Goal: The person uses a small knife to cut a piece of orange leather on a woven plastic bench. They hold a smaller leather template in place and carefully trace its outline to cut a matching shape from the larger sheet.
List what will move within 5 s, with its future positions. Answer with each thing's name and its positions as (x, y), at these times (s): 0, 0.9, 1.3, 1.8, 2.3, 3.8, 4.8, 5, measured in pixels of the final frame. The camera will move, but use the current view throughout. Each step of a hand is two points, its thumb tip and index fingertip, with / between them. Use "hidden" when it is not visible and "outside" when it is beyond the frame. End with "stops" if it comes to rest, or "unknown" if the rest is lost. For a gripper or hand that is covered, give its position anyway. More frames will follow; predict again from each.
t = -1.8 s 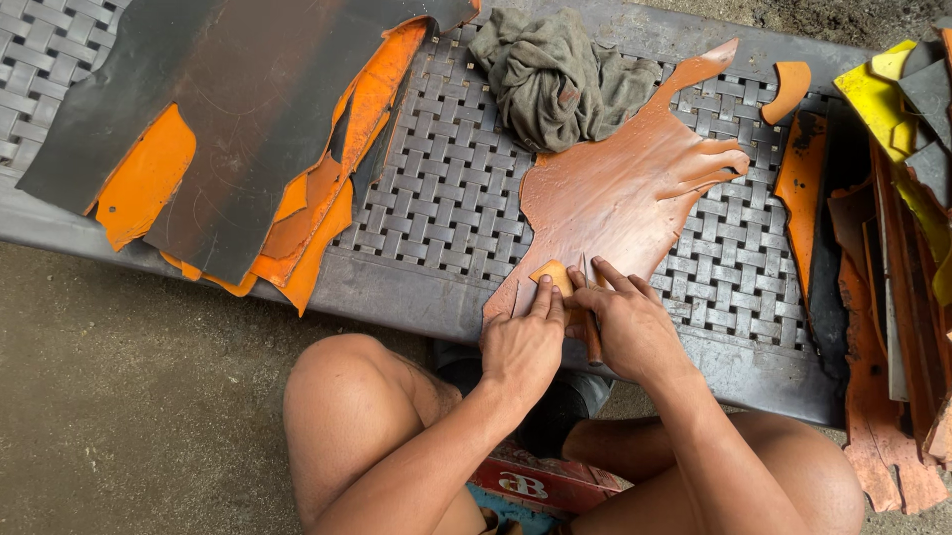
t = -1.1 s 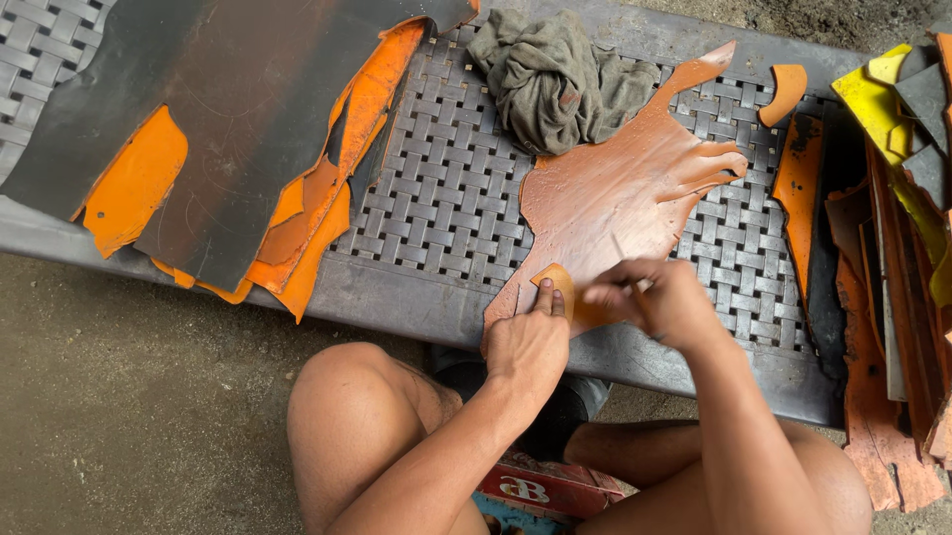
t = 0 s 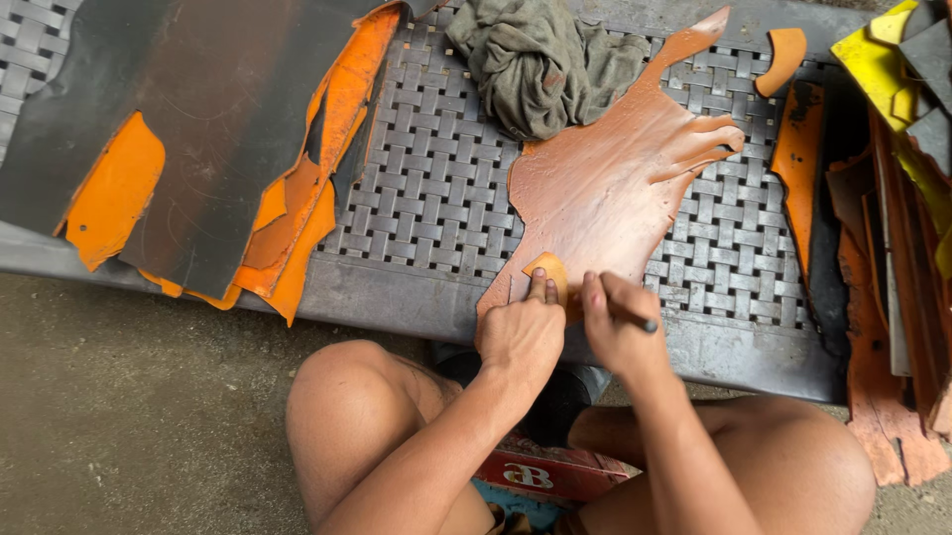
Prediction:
small curved orange leather template: (552, 276) (560, 284) (564, 285) (555, 275) (547, 265) (555, 304) (558, 289) (557, 290)
small wooden-handled knife: (628, 314) (604, 355) (628, 424) (575, 404) (720, 411) (543, 256) (550, 200) (559, 194)
left hand: (538, 317)/(543, 280) (553, 315)/(539, 299) (555, 306)/(544, 306) (576, 293)/(573, 294) (572, 300)/(576, 303) (585, 305)/(574, 291) (578, 300)/(567, 279) (573, 298)/(564, 274)
right hand: (588, 279)/(584, 296) (567, 339)/(599, 326) (610, 368)/(598, 351) (560, 364)/(559, 343) (703, 329)/(677, 315) (516, 272)/(534, 290) (514, 214)/(527, 235) (530, 208)/(536, 229)

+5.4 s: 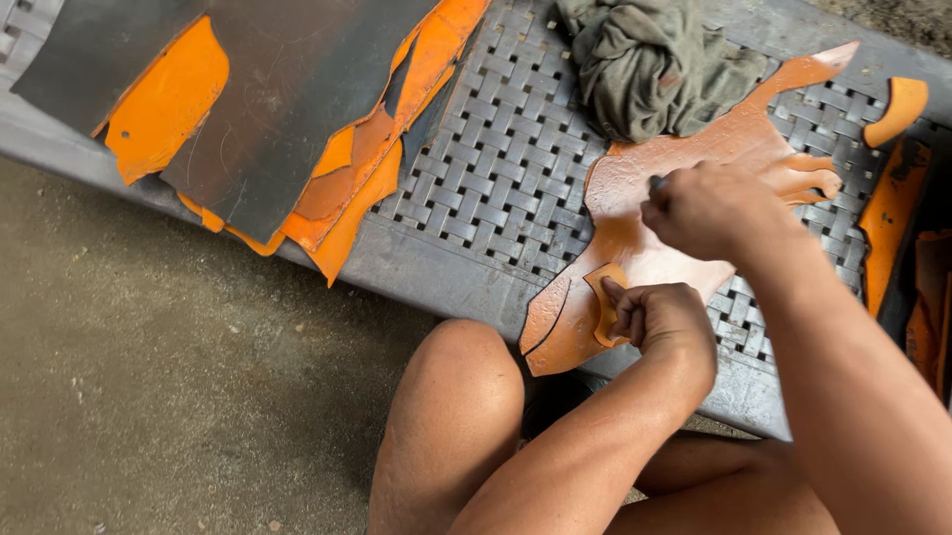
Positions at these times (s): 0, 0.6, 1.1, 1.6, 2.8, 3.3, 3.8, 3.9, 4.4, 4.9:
irregular orange-brown leather sheet: (678, 207) (678, 207) (662, 223) (642, 228) (666, 268) (678, 278) (684, 273) stops
small curved orange leather template: (607, 302) (567, 324) (516, 287) (510, 278) (533, 256) (594, 309) (596, 320) stops
small wooden-handled knife: (656, 193) (733, 350) (740, 327) (784, 239) (778, 323) (727, 371) (625, 372) (628, 370) stops
left hand: (631, 319)/(620, 285) (557, 368)/(552, 350) (498, 318)/(493, 279) (487, 305)/(496, 276) (505, 261)/(518, 245) (554, 294)/(601, 264) (576, 344)/(586, 300) (571, 349)/(585, 300) (566, 340)/(591, 296) (566, 348)/(590, 305)
right hand: (648, 212)/(666, 214) (703, 329)/(721, 321) (718, 300)/(722, 302) (739, 237)/(797, 231) (738, 312)/(783, 318) (690, 352)/(725, 327) (588, 368)/(610, 352) stops

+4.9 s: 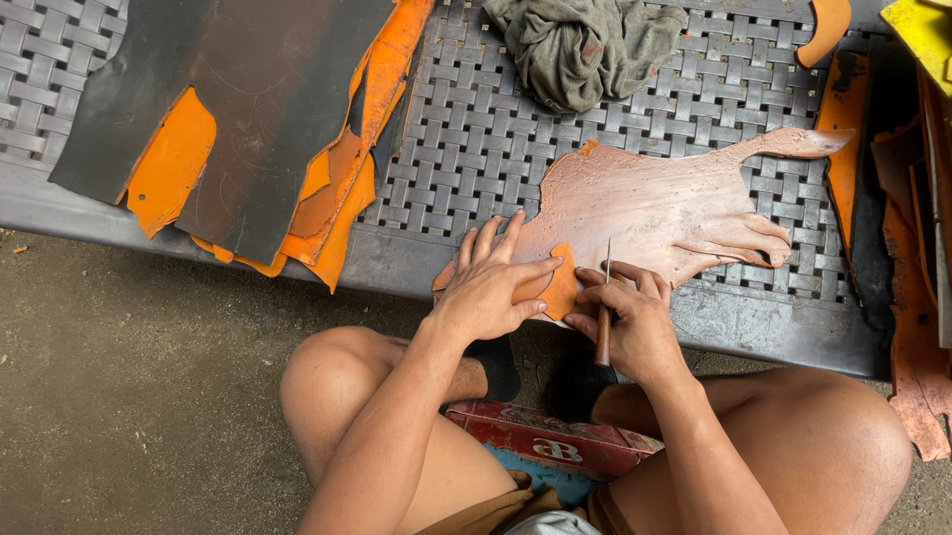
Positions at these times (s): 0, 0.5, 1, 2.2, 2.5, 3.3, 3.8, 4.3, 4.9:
small wooden-handled knife: (604, 315) (601, 314) (599, 314) (598, 313) (595, 315) (590, 316) (654, 271) (628, 281) (640, 372)
left hand: (543, 312)/(557, 267) (541, 321)/(558, 265) (543, 321)/(558, 265) (543, 322)/(558, 259) (539, 325)/(556, 261) (541, 285)/(552, 264) stops
right hand: (568, 326)/(580, 301) (565, 325)/(576, 297) (564, 325)/(576, 297) (566, 324)/(576, 297) (566, 325)/(574, 299) (567, 321)/(581, 304) (619, 243)/(608, 250) (596, 254)/(588, 267) (600, 339)/(584, 347)

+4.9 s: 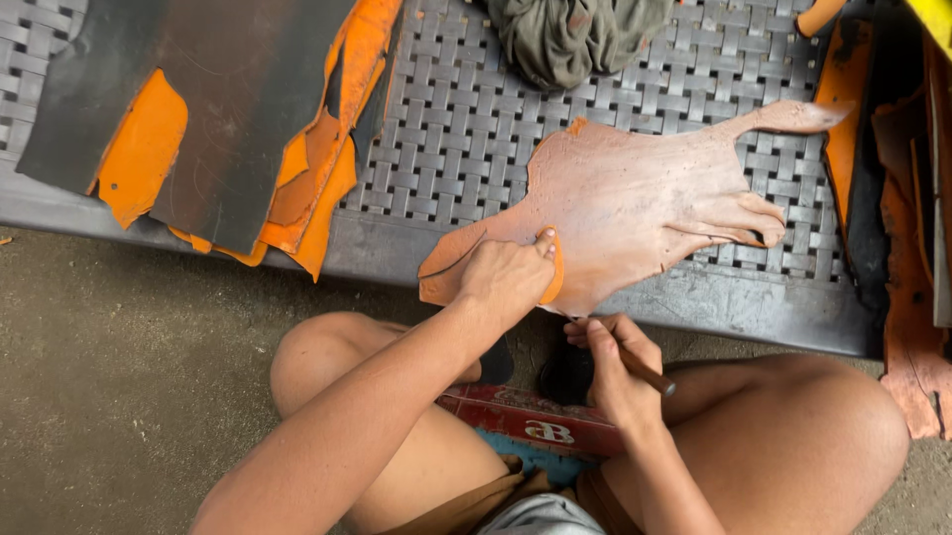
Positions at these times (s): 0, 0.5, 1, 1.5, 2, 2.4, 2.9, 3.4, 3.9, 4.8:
small curved orange leather template: (555, 270) (559, 277) (554, 297) (544, 279) (534, 263) (535, 289) (535, 289) (536, 283) (538, 275) (532, 275)
small wooden-handled knife: (632, 361) (611, 354) (571, 384) (549, 362) (754, 308) (534, 218) (535, 220) (524, 219) (539, 168) (579, 165)
left hand: (525, 270)/(534, 251) (540, 272)/(538, 258) (546, 270)/(541, 274) (551, 272)/(546, 275) (567, 274)/(565, 268) (545, 274)/(547, 286) (549, 273)/(553, 281) (544, 274)/(552, 285) (541, 275)/(548, 248) (536, 279)/(550, 242)
right hand: (592, 328)/(575, 336) (579, 321)/(566, 328) (546, 345)/(545, 333) (525, 328)/(530, 322) (690, 243)/(676, 252) (493, 241)/(504, 259) (491, 243)/(507, 263) (497, 244)/(506, 242) (498, 188)/(514, 205) (540, 180)/(550, 202)

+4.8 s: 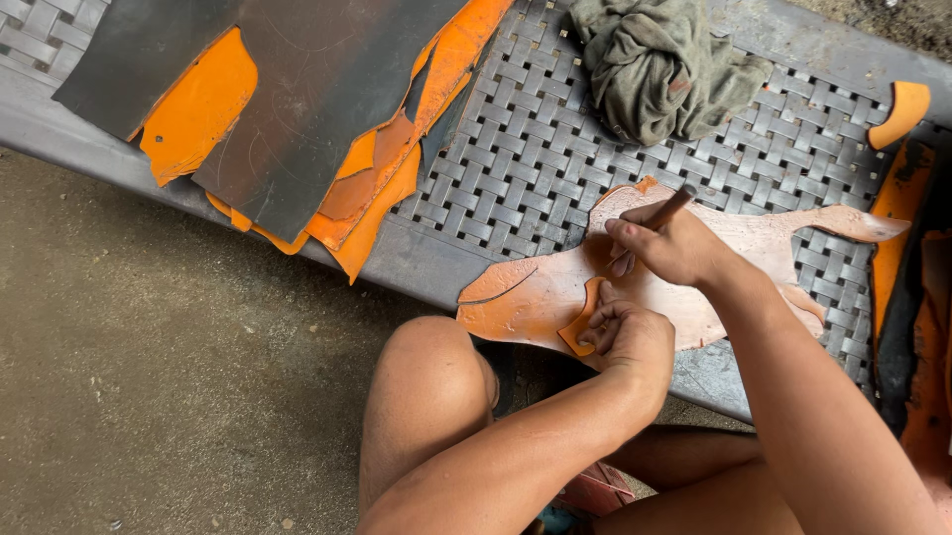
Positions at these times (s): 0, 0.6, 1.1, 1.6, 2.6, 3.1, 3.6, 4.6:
small curved orange leather template: (585, 317) (569, 323) (559, 321) (621, 323) (640, 318) stops
small wooden-handled knife: (657, 221) (799, 364) (715, 386) (738, 377) (671, 361) stops
left hand: (590, 323)/(608, 288) (564, 375)/(562, 318) (536, 348)/(544, 279) (589, 334)/(616, 315) (624, 354)/(638, 310) (621, 356)/(637, 309) unknown
right hand: (615, 226)/(616, 248) (768, 322)/(776, 319) (691, 360)/(707, 349) (722, 343)/(718, 330) (632, 370)/(649, 327) (627, 369)/(649, 326) stops

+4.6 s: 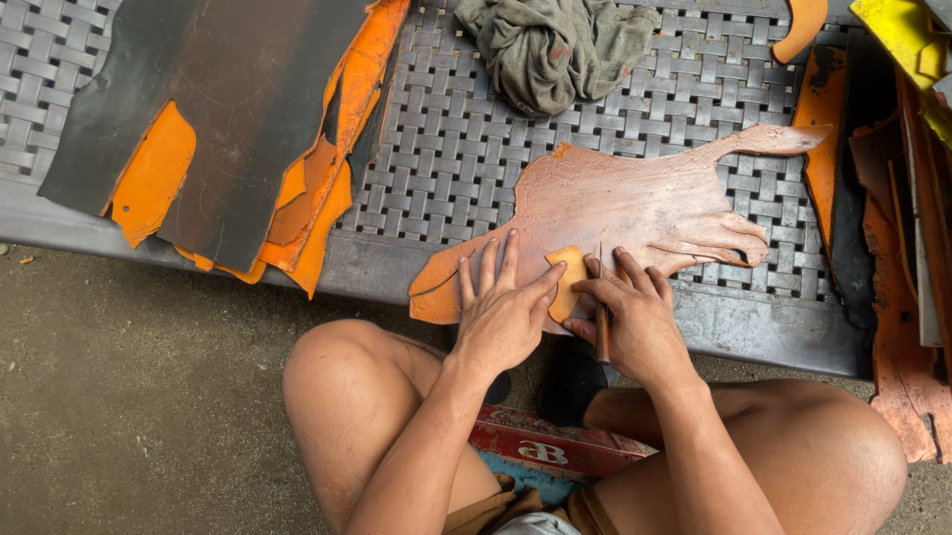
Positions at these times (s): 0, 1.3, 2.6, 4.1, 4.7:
small wooden-handled knife: (601, 314) (599, 307) (644, 316) (548, 386) (566, 389)
left hand: (547, 299)/(565, 271) (555, 296)/(554, 288) (567, 286)/(568, 266) (573, 295)/(573, 294) (577, 296)/(573, 295)
right hand: (563, 329)/(579, 287) (568, 321)/(584, 287) (613, 278)/(607, 299) (534, 354)/(547, 332) (549, 350)/(559, 334)

